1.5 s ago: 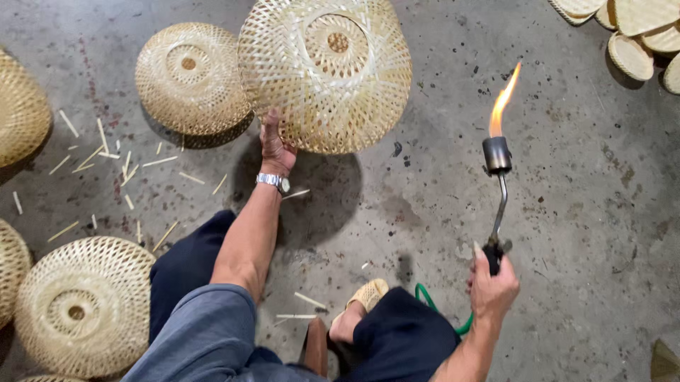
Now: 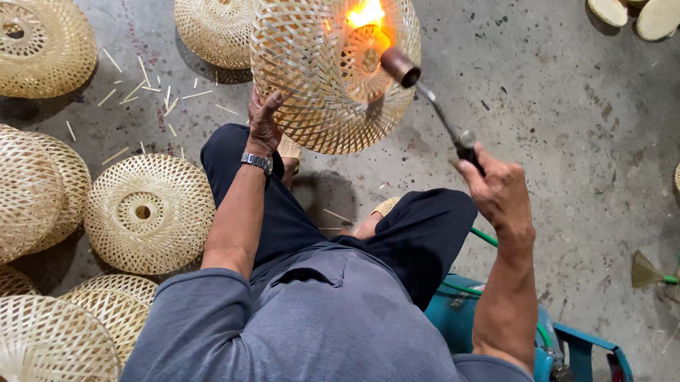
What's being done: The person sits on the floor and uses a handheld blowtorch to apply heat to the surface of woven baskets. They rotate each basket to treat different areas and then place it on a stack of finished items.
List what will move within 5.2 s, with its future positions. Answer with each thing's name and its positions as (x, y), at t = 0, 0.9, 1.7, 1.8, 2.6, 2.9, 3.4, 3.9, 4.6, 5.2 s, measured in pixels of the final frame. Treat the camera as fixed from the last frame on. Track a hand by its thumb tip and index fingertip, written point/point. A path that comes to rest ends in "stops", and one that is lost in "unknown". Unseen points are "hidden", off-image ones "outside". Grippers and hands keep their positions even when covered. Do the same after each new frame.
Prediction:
round woven bamboo basket: (336, 64) (327, 42) (333, 56) (334, 58) (347, 70) (351, 73) (361, 86) (364, 94) (368, 87) (350, 73)
handheld gas blowtorch: (438, 110) (475, 135) (492, 130) (505, 120) (518, 110) (508, 120) (503, 95) (518, 85) (465, 100) (431, 122)
left hand: (279, 95)/(268, 70) (254, 84)/(257, 63) (251, 82)/(258, 61) (253, 84)/(259, 61) (272, 94)/(272, 55) (275, 100)/(278, 60) (298, 107)/(296, 70) (306, 113)/(302, 74) (321, 111)/(308, 75) (315, 105)/(293, 76)
right hand: (458, 161)/(467, 148) (487, 185)/(482, 193) (510, 175)/(503, 189) (515, 172)/(507, 180) (533, 153)/(529, 168) (533, 162)/(530, 178) (538, 141)/(533, 154) (545, 129)/(538, 139) (502, 139)/(500, 137) (468, 160)/(465, 145)

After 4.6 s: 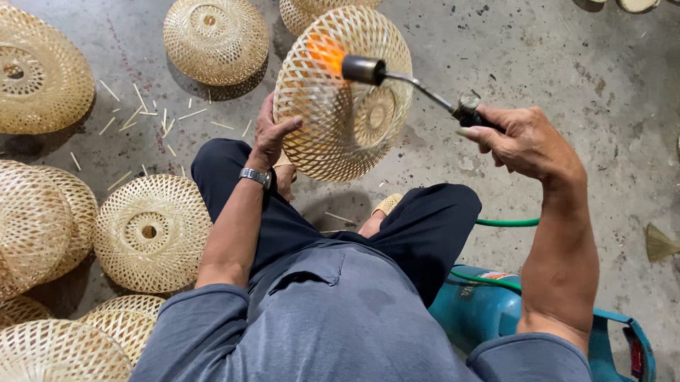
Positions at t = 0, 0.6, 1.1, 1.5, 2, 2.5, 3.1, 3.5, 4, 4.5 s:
round woven bamboo basket: (343, 93) (325, 82) (298, 63) (299, 60) (303, 57) (298, 42) (311, 62) (325, 73) (355, 93) (414, 123)
handheld gas blowtorch: (430, 94) (402, 119) (401, 145) (412, 132) (418, 146) (458, 129) (494, 99) (503, 91) (529, 83) (488, 69)
left hand: (300, 121)/(285, 89) (294, 116)/(271, 92) (261, 106)/(247, 103) (256, 104)/(249, 97) (258, 104)/(242, 91) (220, 90)/(236, 76) (221, 83)/(235, 76) (247, 94)/(250, 61) (252, 101)/(271, 91) (311, 122)/(313, 103)
right hand: (469, 127)/(469, 126) (441, 151)/(438, 137) (438, 176)/(434, 163) (447, 161)/(449, 161) (454, 175)/(449, 160) (483, 171)/(476, 172) (516, 142)/(507, 147) (519, 126)/(512, 135) (516, 126)/(512, 134) (493, 133)/(482, 130)

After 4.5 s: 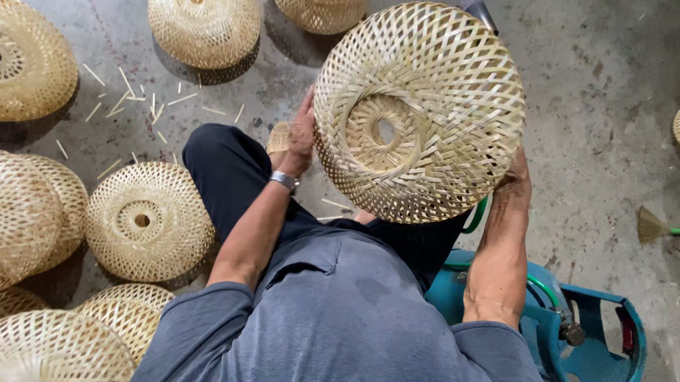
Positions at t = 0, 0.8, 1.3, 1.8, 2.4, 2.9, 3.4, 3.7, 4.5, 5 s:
round woven bamboo basket: (419, 112) (409, 139) (405, 135) (409, 129) (385, 75) (309, 23) (300, 16) (306, 18) (295, 10) (278, 17)
handheld gas blowtorch: (497, 58) (470, 98) (468, 97) (472, 92) (516, 98) (450, 122) (428, 131) (431, 125) (425, 130) (420, 135)
left hand: (313, 108)/(316, 88) (364, 131)/(360, 146) (362, 117)/(376, 131) (364, 109)/(372, 128) (323, 49)/(334, 67) (252, 11)/(233, 1) (228, 11)/(235, 5) (235, 20)/(243, 15) (221, 17)/(234, 19) (210, 27)/(203, 9)
right hand: (499, 125)/(487, 121) (460, 131)/(455, 138) (456, 131)/(453, 136) (461, 131)/(458, 133) (500, 139)/(491, 149) (463, 172)/(461, 181) (448, 175)/(447, 184) (447, 172)/(446, 182) (446, 174)/(446, 182) (439, 175)/(438, 180)

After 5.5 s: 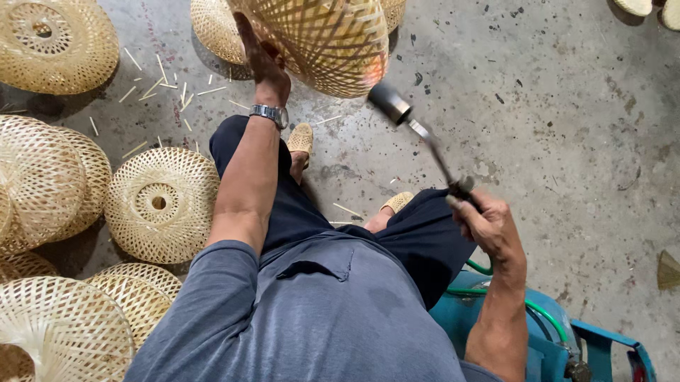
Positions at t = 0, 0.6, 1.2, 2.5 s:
round woven bamboo basket: (317, 30) (314, 51) (311, 53) (311, 7)
handheld gas blowtorch: (437, 156) (436, 168) (429, 162) (458, 156)
left hand: (237, 27)/(241, 15) (231, 39)/(231, 23) (242, 52)/(240, 38) (253, 28)/(268, 16)
right hand: (454, 201)/(450, 201) (456, 207)/(459, 219) (449, 204)/(448, 210) (472, 200)/(470, 212)

